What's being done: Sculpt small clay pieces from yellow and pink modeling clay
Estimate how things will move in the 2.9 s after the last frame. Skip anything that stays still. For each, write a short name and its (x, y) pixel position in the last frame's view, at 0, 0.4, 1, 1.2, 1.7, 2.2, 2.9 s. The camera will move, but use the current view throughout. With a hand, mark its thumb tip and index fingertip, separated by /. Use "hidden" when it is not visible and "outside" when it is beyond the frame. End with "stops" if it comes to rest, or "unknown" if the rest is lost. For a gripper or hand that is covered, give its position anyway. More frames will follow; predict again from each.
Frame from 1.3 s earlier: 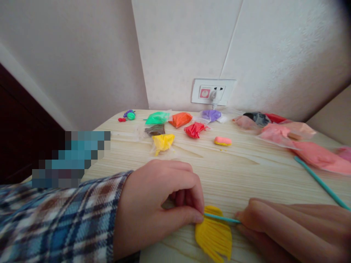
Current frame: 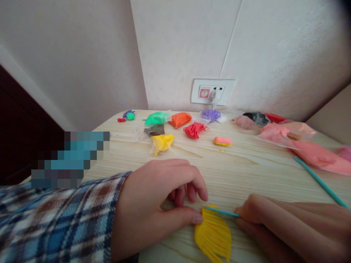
scored yellow clay piece: (213, 234) (213, 234) (215, 240) (214, 240) (212, 250) (221, 251) (208, 203)
teal plastic clay knife: hidden hidden (266, 210) (267, 209) (267, 206) (249, 187) (245, 183)
left hand: (201, 215)/(203, 206) (200, 217)/(207, 218) (209, 226)/(216, 236) (208, 227)/(210, 230) outside/(229, 259) (212, 246)/(242, 250) (217, 228)/(245, 244)

